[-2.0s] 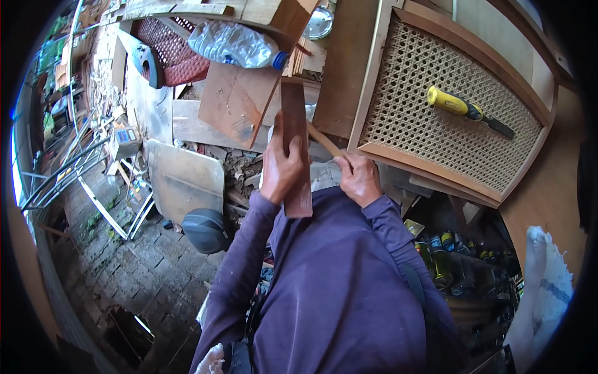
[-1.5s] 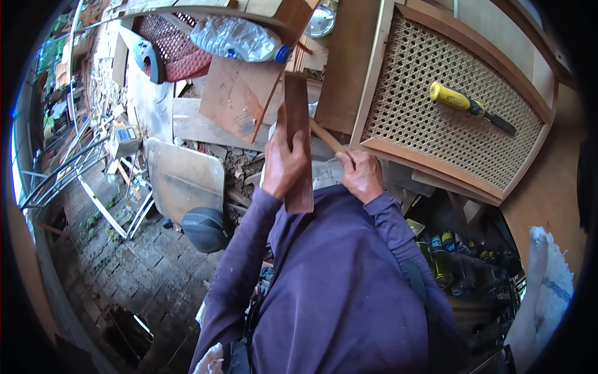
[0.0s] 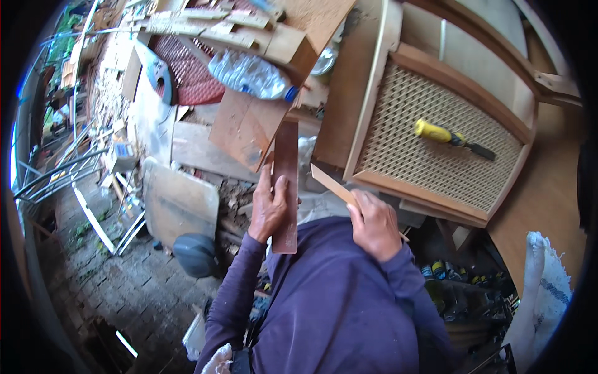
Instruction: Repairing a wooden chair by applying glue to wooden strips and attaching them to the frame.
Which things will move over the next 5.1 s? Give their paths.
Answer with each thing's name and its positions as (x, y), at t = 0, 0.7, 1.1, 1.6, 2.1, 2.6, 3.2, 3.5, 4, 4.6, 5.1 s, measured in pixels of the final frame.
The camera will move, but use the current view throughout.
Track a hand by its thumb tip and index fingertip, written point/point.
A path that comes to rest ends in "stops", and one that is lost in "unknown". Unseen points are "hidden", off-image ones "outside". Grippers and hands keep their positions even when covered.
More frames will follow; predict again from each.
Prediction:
dark red sanding board: (286, 185) (347, 115) stops
short wooden strip: (350, 199) (418, 199) (453, 180) (372, 128) (369, 116) stops
left hand: (285, 180)/(277, 163) (372, 185)/(396, 161) (380, 189)/(385, 173) (357, 157)/(350, 148) (365, 140)/(357, 128) (365, 143)/(370, 109) (367, 134)/(371, 102) (365, 132)/(370, 103) (355, 137)/(371, 99) (356, 135)/(372, 98) (360, 142)/(371, 99)
right hand: (351, 208)/(353, 194) (410, 196)/(412, 184) (408, 190)/(398, 170) (407, 152)/(420, 133) (388, 178)/(396, 165) (380, 187)/(386, 174) (378, 183)/(383, 175) (378, 179)/(382, 173) (381, 176)/(387, 172) (383, 178)/(383, 170) (371, 179)/(377, 165)

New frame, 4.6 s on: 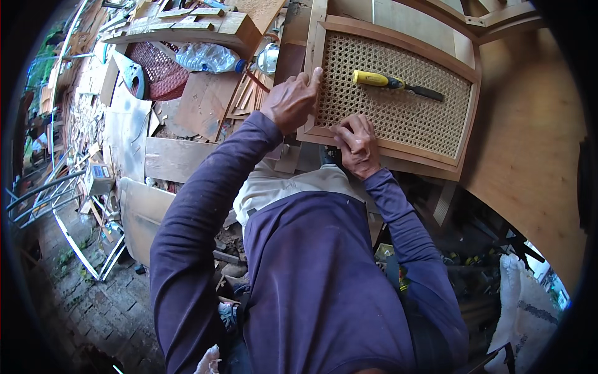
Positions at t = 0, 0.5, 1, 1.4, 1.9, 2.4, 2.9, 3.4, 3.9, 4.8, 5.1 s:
left hand: (305, 103)/(315, 67) (310, 109)/(314, 68) (313, 110)/(319, 66) (315, 105)/(321, 74) (313, 89)/(317, 65) (309, 90)/(305, 58) (358, 135)/(363, 123) (375, 150)/(375, 140) (361, 141)/(362, 138) (371, 140)/(375, 133) (413, 158)/(423, 149)
right hand: (338, 139)/(336, 130) (327, 143)/(330, 128) (330, 144)/(331, 123) (328, 142)/(332, 123) (327, 134)/(328, 127) (321, 135)/(321, 128) (382, 140)/(386, 128) (386, 146)/(389, 139) (463, 140)/(470, 136) (438, 133)/(445, 133) (439, 134)/(445, 132)

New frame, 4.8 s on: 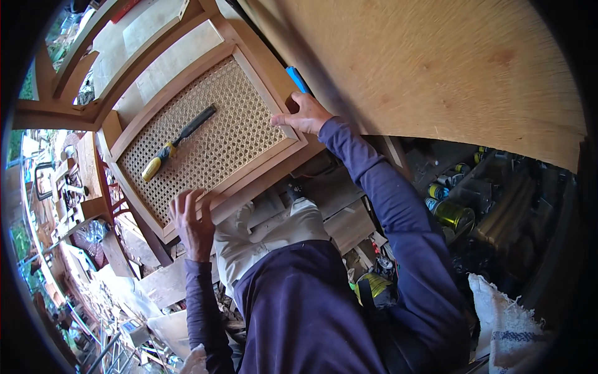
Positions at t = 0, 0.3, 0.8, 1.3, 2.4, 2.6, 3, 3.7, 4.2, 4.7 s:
left hand: (208, 199)/(203, 192) (256, 176)/(254, 160) (260, 178)/(254, 158) (258, 178)/(254, 157) (275, 171)/(276, 146) (276, 171)/(276, 145) (280, 168)/(277, 149) (295, 159)/(288, 139) (350, 238)/(342, 209) (152, 273)/(147, 259)
right hand: (270, 123)/(291, 109) (271, 124)/(292, 107) (283, 127)/(293, 120) (282, 129)/(292, 128) (286, 132)/(293, 129) (287, 130)/(293, 126) (289, 128)/(297, 130) (311, 111)/(316, 111) (282, 104)/(283, 97) (178, 109)/(163, 103)

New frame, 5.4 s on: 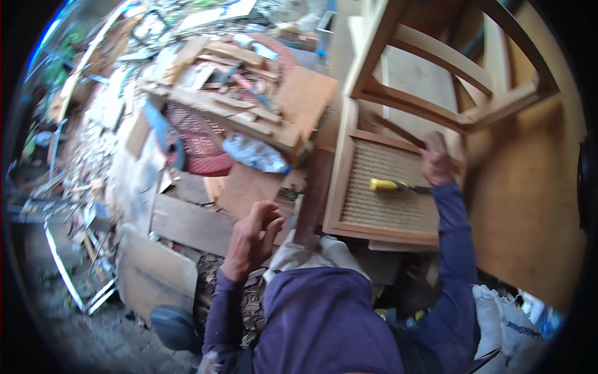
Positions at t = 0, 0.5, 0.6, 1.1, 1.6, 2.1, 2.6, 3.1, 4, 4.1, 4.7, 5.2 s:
long wooden strip: (422, 146) (470, 164) (480, 185) (469, 330) (454, 180) (382, 186) (342, 193) (310, 196) (308, 195) stops
plastic glue bottle with blue cap: (254, 154) (254, 154) (254, 154) (254, 154) (254, 154) (257, 155) (278, 177) (300, 147) (305, 127) (306, 129) (307, 147) (273, 168)
left hand: (278, 221)/(274, 208) (244, 171)/(250, 158) (229, 236)/(209, 208) unknown
right hand: (421, 150)/(424, 140) (482, 169)/(482, 148) (495, 196)/(495, 162) unknown

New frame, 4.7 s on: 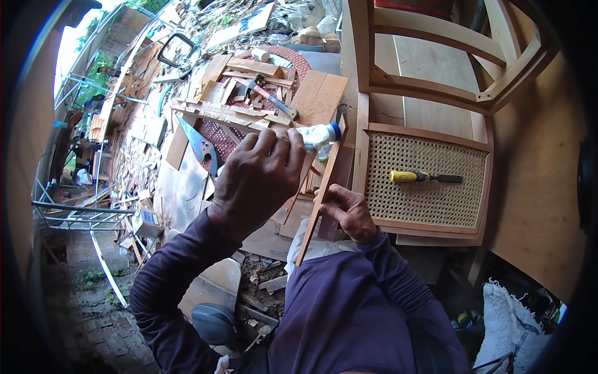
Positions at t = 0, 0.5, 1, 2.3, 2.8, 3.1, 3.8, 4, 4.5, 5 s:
long wooden strip: (322, 190) (322, 187) (300, 199) (302, 200) (309, 197) (314, 194) (324, 182) (326, 179) stops
plastic glue bottle with blue cap: (294, 145) (274, 167) (253, 181) (258, 181) (255, 190) (256, 202) (263, 209) (264, 210) (267, 215) (267, 208)
left hand: (286, 154)/(288, 133) (273, 161)/(265, 150) (254, 177)/(256, 160) (267, 171)/(259, 162) (277, 179)/(267, 166) (281, 187)/(272, 173) (285, 197)/(275, 188) (286, 201)/(277, 192) (287, 208)/(273, 200) (288, 198)/(277, 188)
right hand: (322, 206)/(319, 198) (320, 205)/(316, 198) (300, 222)/(296, 214) (305, 220)/(302, 212) (310, 217)/(304, 209) (311, 215)/(307, 207) (317, 208)/(317, 202) (320, 206)/(320, 202) (324, 201)/(318, 191) (325, 201)/(320, 198)

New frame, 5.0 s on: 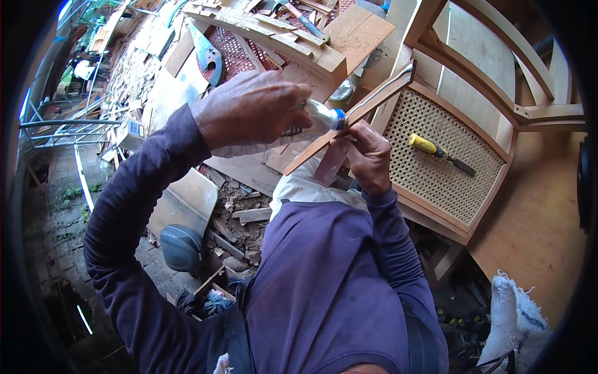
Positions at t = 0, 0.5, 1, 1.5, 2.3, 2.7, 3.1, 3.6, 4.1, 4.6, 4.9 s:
long wooden strip: (352, 117) (355, 117) (361, 117) (367, 115) (380, 114) (386, 116) (392, 117) (397, 116) (402, 116) (502, 113) (503, 106)
plastic glue bottle with blue cap: (280, 126) (272, 142) (269, 148) (267, 152) (260, 161) (258, 162) (254, 164) (252, 163) (252, 157) (264, 115) (273, 110)
left hand: (303, 123)/(291, 109) (288, 142)/(275, 129) (286, 147)/(273, 136) (283, 152)/(270, 141) (275, 158)/(263, 148) (274, 163)/(261, 153) (270, 162)/(259, 153) (267, 164)/(256, 154) (265, 156)/(252, 146) (271, 108)/(277, 98) (276, 109)/(285, 98)
right hand: (339, 141)/(335, 135) (339, 139)/(334, 126) (344, 139)/(341, 122) (350, 135)/(347, 118) (369, 131)/(369, 109) (379, 129)/(379, 108) (393, 126)/(393, 104) (404, 122)/(404, 99) (424, 121)/(425, 103) (510, 124)/(515, 103) (507, 124)/(506, 101)

